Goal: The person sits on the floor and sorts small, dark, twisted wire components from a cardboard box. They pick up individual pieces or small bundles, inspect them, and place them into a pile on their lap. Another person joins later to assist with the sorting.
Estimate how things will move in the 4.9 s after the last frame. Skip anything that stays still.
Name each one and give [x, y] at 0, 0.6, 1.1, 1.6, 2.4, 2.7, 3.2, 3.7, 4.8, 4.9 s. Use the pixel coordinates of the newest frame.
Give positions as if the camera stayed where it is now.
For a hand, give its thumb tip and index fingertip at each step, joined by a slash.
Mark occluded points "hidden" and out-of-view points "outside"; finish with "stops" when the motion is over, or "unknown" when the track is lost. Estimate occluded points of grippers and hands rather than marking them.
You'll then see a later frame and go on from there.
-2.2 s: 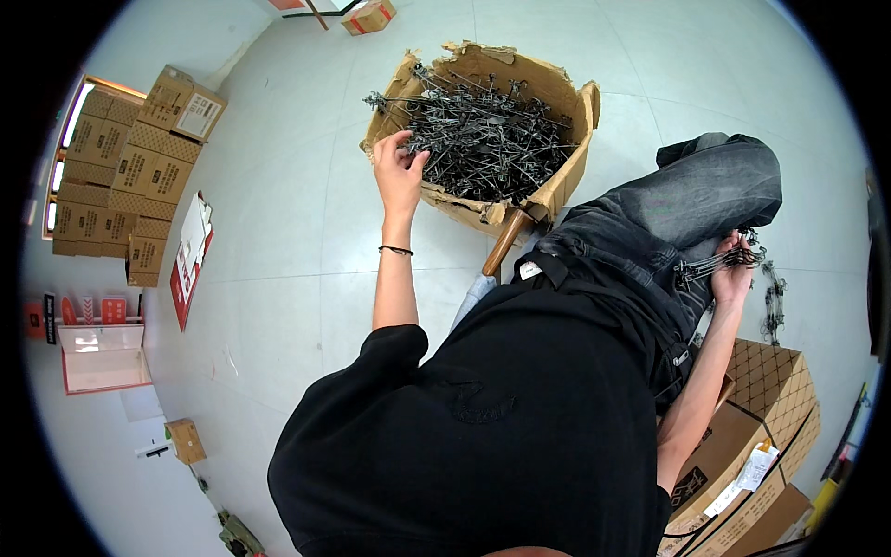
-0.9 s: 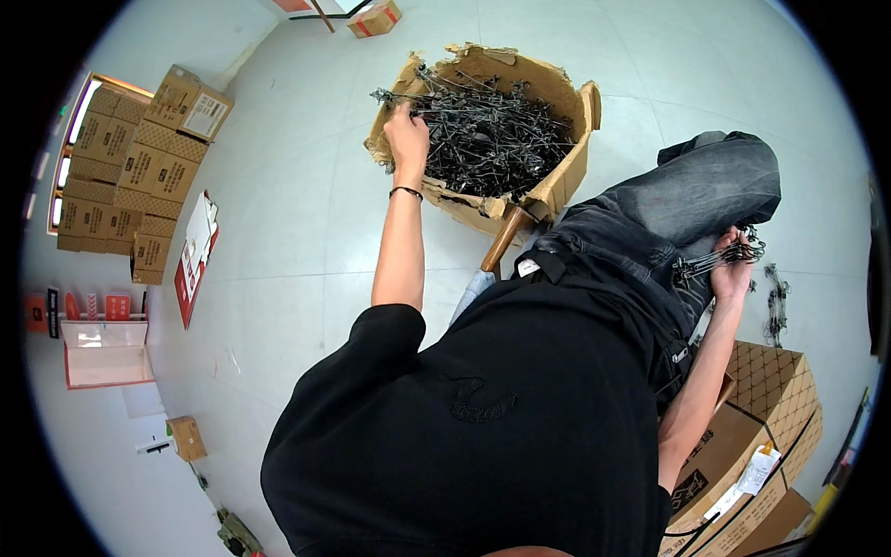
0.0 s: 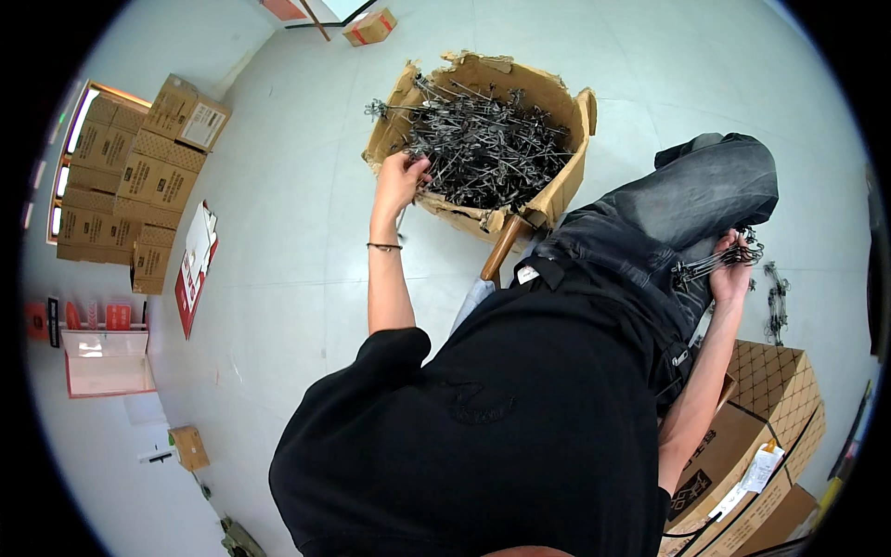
black wire clip hanger: hidden hidden hidden hidden [402, 148] [402, 144] [403, 128] [408, 128] [380, 102] [382, 96]
left hand: [426, 161]/[427, 163] [415, 198]/[414, 178] [428, 221]/[423, 234] [378, 198]/[381, 192] [370, 193]/[377, 202] [377, 176]/[382, 184] [352, 152]/[354, 164] [362, 145]/[366, 146] [326, 116]/[329, 117] [316, 117]/[326, 109]

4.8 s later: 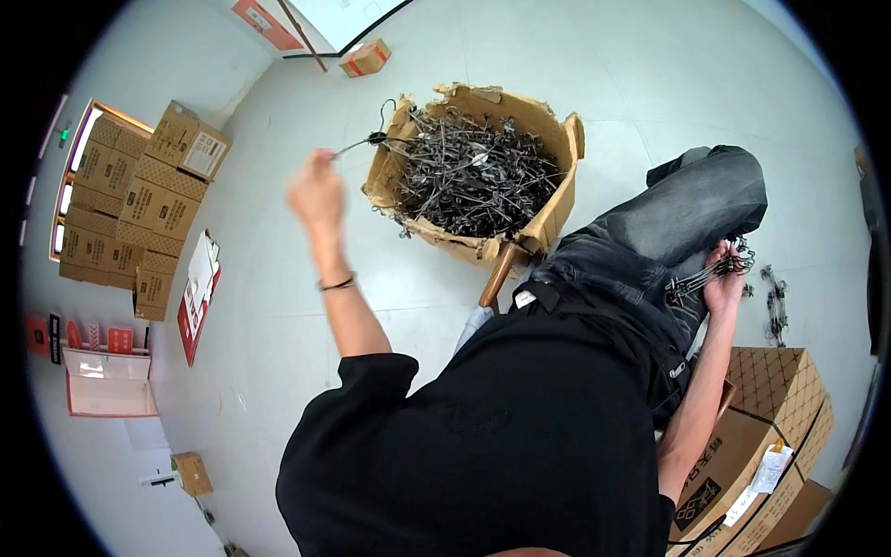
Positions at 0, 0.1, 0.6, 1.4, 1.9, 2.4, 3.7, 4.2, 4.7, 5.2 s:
black wire clip hanger: [377, 138] [379, 132] [385, 144] [382, 137] [347, 129] [350, 111] [395, 134] [389, 141] [371, 146] [354, 130]
left hand: [326, 153]/[330, 153] [317, 153]/[326, 145] [349, 147]/[353, 148] [340, 135]/[343, 134] [263, 103]/[253, 75] [246, 86]/[243, 62] [355, 93]/[363, 85] [334, 113]/[337, 108] [305, 151]/[308, 146] [289, 138]/[293, 135]

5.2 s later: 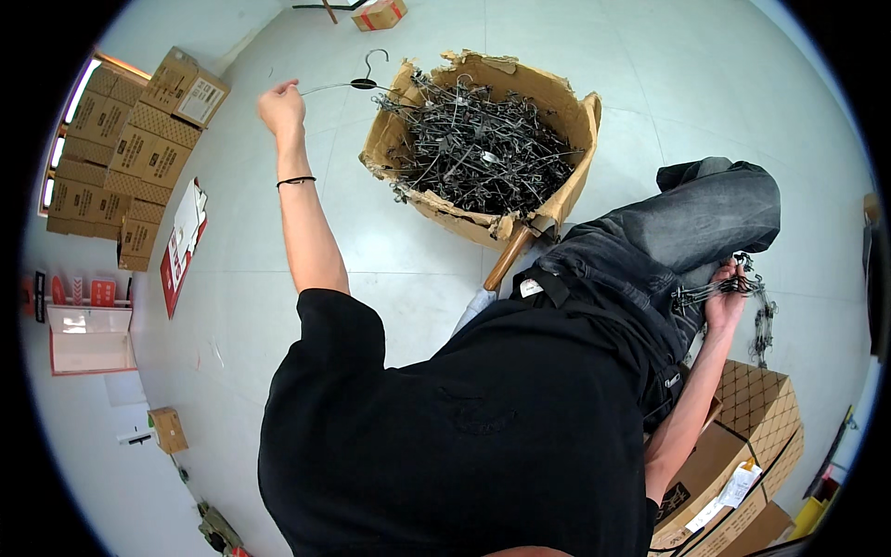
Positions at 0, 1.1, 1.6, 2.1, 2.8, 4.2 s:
black wire clip hanger: [363, 84] [436, 124] hidden hidden [389, 191] [389, 191]
left hand: [292, 87]/[297, 84] [464, 141]/[459, 131] [431, 127]/[431, 123] [412, 128]/[413, 124] [458, 135]/[449, 129] [424, 119]/[401, 109]

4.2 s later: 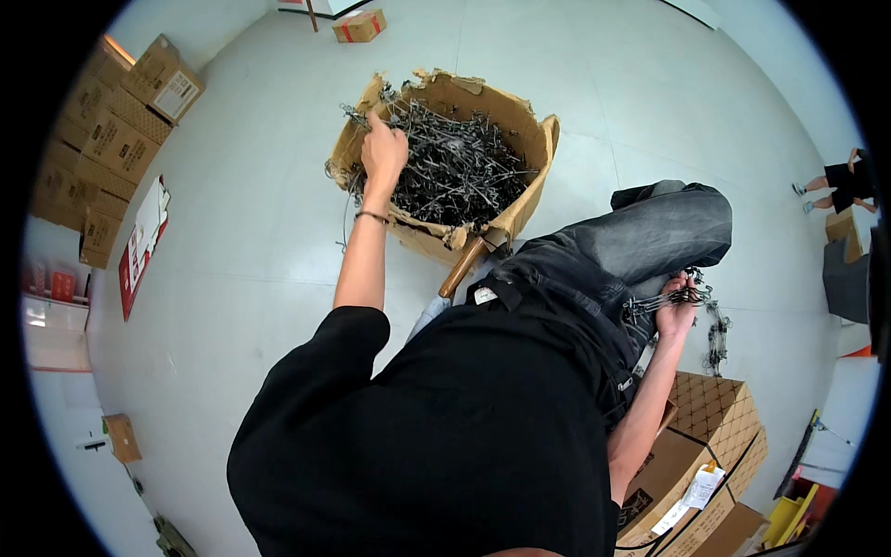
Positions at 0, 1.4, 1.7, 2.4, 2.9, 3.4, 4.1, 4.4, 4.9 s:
bundle of black wire clip hangers: [668, 298] [669, 299] [669, 299] [668, 300] [672, 284] [646, 273] [633, 270] [629, 268] [623, 268]
black wire clip hanger: [394, 118] [417, 144] [402, 145] [123, 183] [625, 99] [644, 276] hidden hidden hidden
black wire clip hanger: hidden hidden hidden hidden hidden hidden hidden [394, 132] [524, 126]
left hand: [394, 129]/[373, 117] [392, 152]/[387, 158] [373, 160]/[371, 166] [130, 202]/[138, 185] [563, 132]/[568, 131] [617, 275]/[630, 254] [383, 129]/[376, 123] [372, 144]/[368, 147] [511, 138]/[518, 150]
right hand: [692, 279]/[685, 274] [692, 281]/[686, 276] [691, 281]/[685, 276] [690, 280]/[683, 275] [703, 268]/[697, 264] [680, 255]/[668, 225] [666, 244]/[659, 246] [661, 244]/[653, 247] [660, 240]/[649, 240]

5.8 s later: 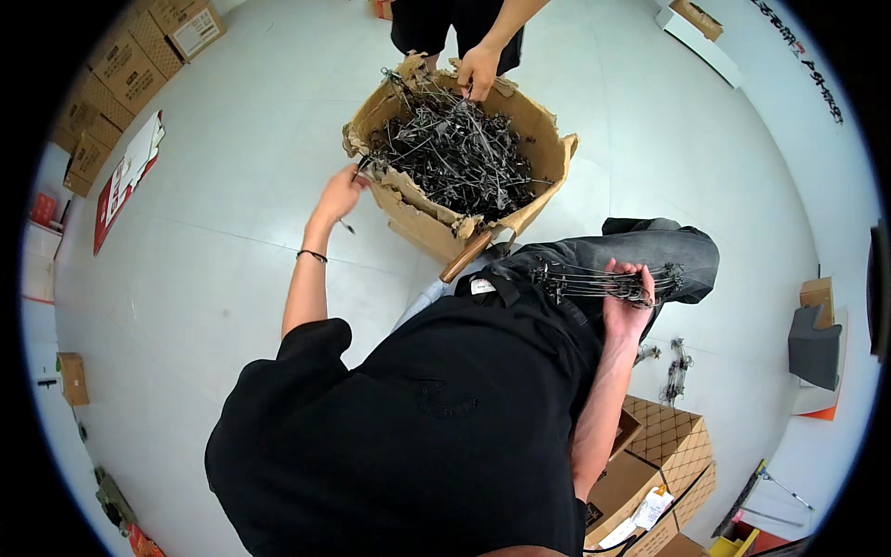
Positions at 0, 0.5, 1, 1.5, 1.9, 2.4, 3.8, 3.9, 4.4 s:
black wire clip hanger: [362, 167] [373, 108] [370, 80] [368, 93] [377, 97] [400, 114] [399, 129] [393, 122] [385, 101]
left hand: [356, 180]/[364, 169] [377, 100]/[374, 109] [360, 86]/[354, 95] [357, 99]/[355, 107] [366, 105]/[359, 116] [392, 111]/[383, 119] [396, 128]/[385, 132] [388, 123]/[376, 128] [374, 111]/[369, 111]

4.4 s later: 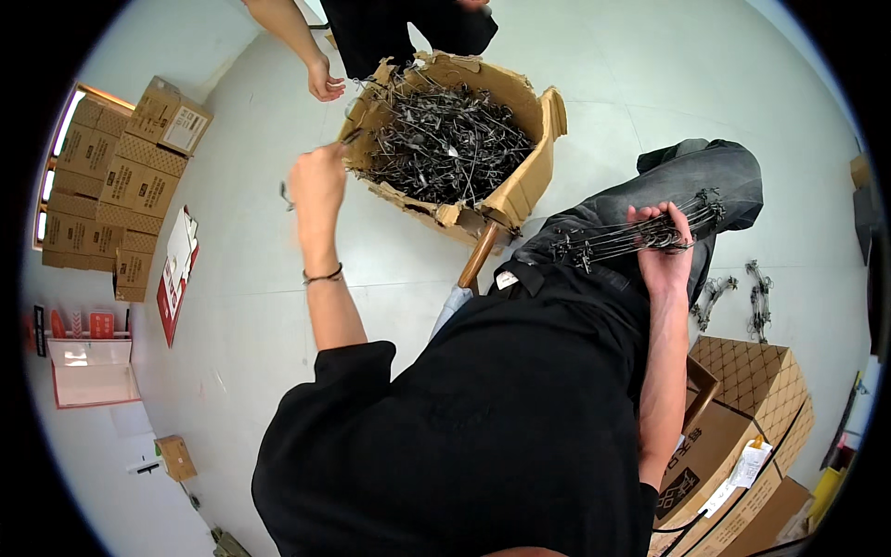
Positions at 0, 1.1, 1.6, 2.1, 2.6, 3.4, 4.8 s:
black wire clip hanger: [351, 138] [364, 148] [363, 152] [371, 158] [378, 155] [349, 152] [368, 165]
left hand: [345, 150]/[343, 152] [359, 159]/[358, 160] [357, 163]/[355, 166] [367, 168]/[364, 167] [375, 165]/[374, 165] [347, 164]/[346, 164] [368, 164]/[378, 168]

